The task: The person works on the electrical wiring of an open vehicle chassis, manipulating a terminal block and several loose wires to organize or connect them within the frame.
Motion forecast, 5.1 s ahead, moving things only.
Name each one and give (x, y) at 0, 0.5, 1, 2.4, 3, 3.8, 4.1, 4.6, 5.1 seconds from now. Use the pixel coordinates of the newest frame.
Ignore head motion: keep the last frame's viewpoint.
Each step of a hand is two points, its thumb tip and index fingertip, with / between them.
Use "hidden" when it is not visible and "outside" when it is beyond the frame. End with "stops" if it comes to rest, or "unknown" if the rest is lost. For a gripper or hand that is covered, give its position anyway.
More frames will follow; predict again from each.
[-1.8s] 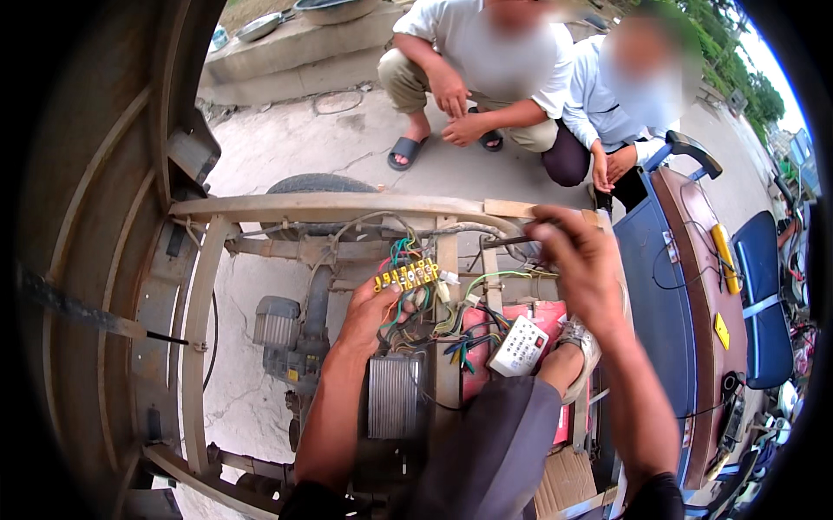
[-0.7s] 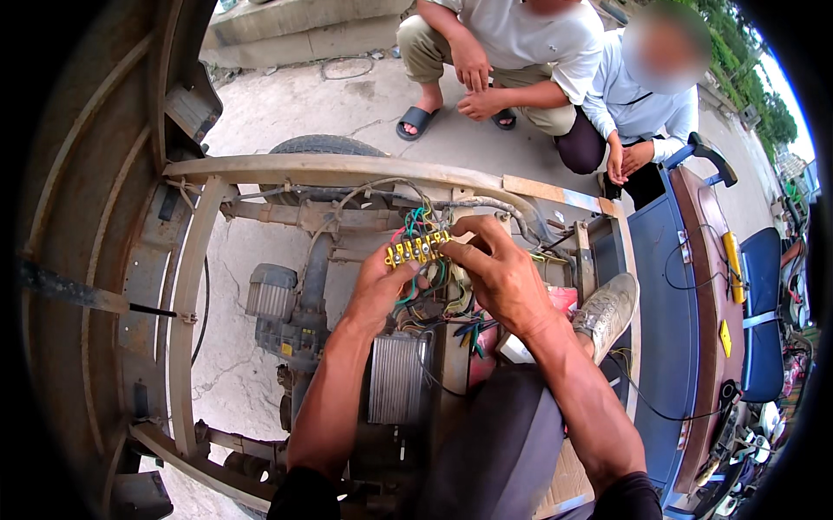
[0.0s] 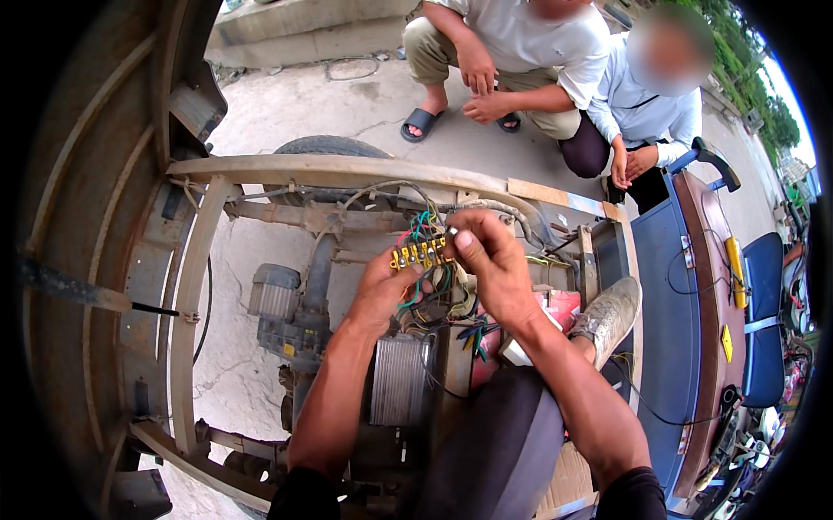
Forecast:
yellow terminal block: (419, 253) (417, 254) (418, 253) (423, 252) (415, 253) (412, 255) (416, 254) (437, 252) (413, 252)
metal socket wrench: (449, 235) (461, 239) (459, 246) (477, 235) hidden hidden hidden hidden hidden
left hand: (421, 267)/(425, 248) (421, 266)/(425, 247) (420, 267)/(422, 250) (419, 266)/(424, 246) (419, 266)/(422, 251) (420, 267)/(422, 250) (422, 265)/(423, 251) (426, 263)/(427, 246) (402, 265)/(407, 250)
right hand: (454, 240)/(451, 230) (466, 240)/(455, 232) (462, 247)/(455, 236) (479, 224)/(483, 191) (442, 253)/(450, 246) (444, 253)/(447, 245) (448, 253)/(452, 244) (469, 246)/(468, 234) (714, 264)/(715, 262)

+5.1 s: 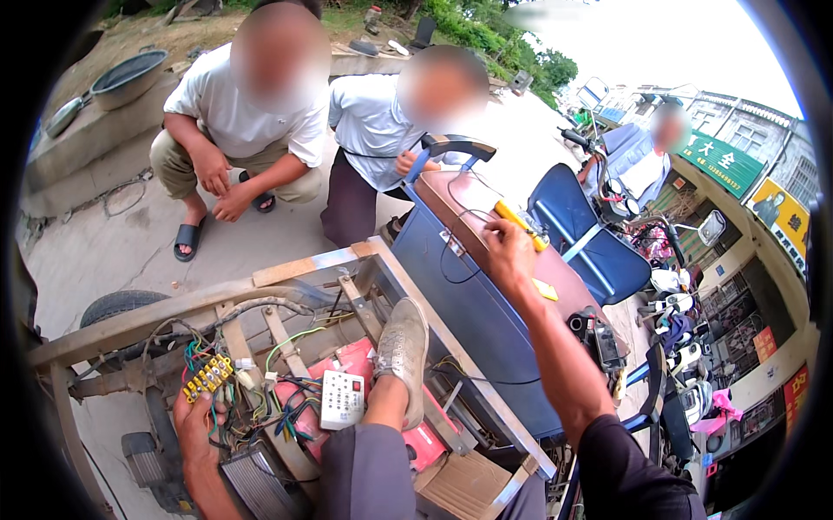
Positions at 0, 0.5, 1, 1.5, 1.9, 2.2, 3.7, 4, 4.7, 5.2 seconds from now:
metal socket wrench: hidden hidden (329, 297) (237, 349) (227, 358) (221, 360) hidden hidden hidden hidden
right hand: (484, 234)/(486, 232) (520, 216)/(520, 206) (348, 269)/(336, 255) (246, 332)/(240, 319) (241, 347)/(230, 337) (241, 366)/(218, 362) (237, 363)/(218, 358) (239, 351)/(219, 351) (228, 364)/(231, 356) (230, 363)/(231, 356)

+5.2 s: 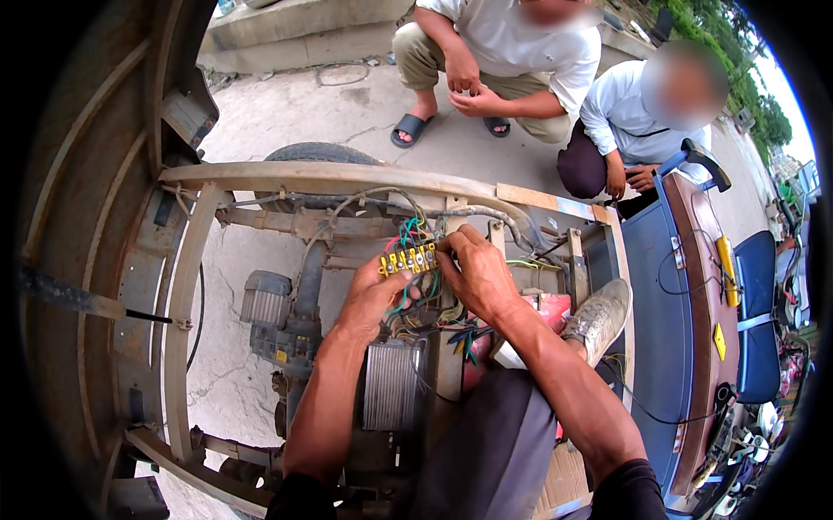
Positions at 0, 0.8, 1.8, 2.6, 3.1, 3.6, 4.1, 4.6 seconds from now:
yellow terminal block: (409, 260) (409, 260) (408, 260) (400, 262) (399, 255) stops
left hand: (412, 272)/(413, 257) (411, 272)/(413, 257) (411, 273)/(412, 258) (406, 273)/(408, 258) (388, 269)/(392, 256) (383, 266)/(385, 253) (387, 267)/(390, 252) (390, 273)/(393, 256)
right hand: (444, 256)/(449, 250) (444, 256)/(451, 250) (444, 263)/(440, 248) (443, 262)/(436, 251) (648, 246)/(655, 238) (705, 268)/(708, 269) (717, 319)/(713, 299) (562, 278)/(559, 265)

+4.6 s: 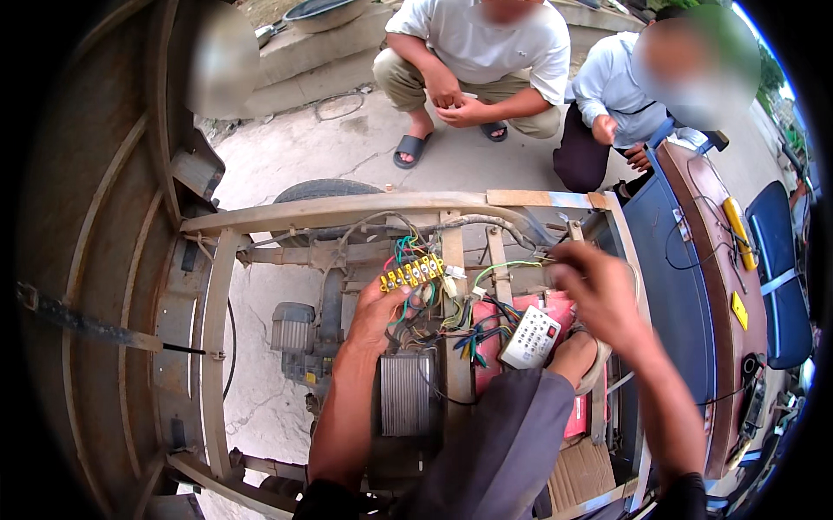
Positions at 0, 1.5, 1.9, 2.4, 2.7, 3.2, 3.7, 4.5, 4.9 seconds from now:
yellow terminal block: (413, 273) (423, 273) stops
grey cable with loose wire ends: (367, 217) (367, 217) (367, 217) (383, 217) (382, 217) (372, 223) (375, 221) (386, 214) (388, 220)
left hand: (407, 290)/(409, 275) (422, 287)/(421, 275) (408, 257)/(404, 238) (430, 248)/(431, 243) (432, 245)/(430, 242) (423, 240)/(431, 231) (415, 254)/(424, 252) (430, 209)/(422, 210) (427, 239)/(429, 232)
right hand: (564, 274)/(561, 261) (448, 274)/(451, 272) (451, 273)/(450, 274) (450, 274)/(448, 275) (448, 274)/(448, 275) (449, 273)/(453, 269) (446, 274)/(451, 270) stops

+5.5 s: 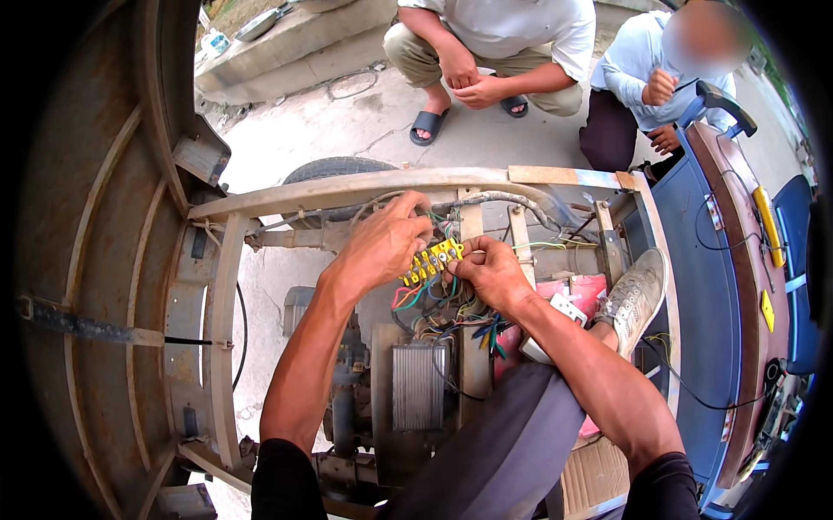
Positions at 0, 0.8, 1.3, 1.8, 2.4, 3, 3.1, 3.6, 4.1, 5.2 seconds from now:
left hand: (419, 245)/(421, 238) (422, 244)/(420, 242) (420, 228)/(420, 228) (403, 251)/(391, 230) (419, 258)/(422, 248) stops
right hand: (451, 263)/(457, 255) (452, 264)/(459, 255) (454, 263)/(460, 253) (454, 265)/(461, 253) (453, 273)/(471, 244) (449, 275)/(450, 269) (445, 274)/(448, 277) (443, 275)/(453, 291) (445, 272)/(450, 281) (446, 269)/(451, 278)

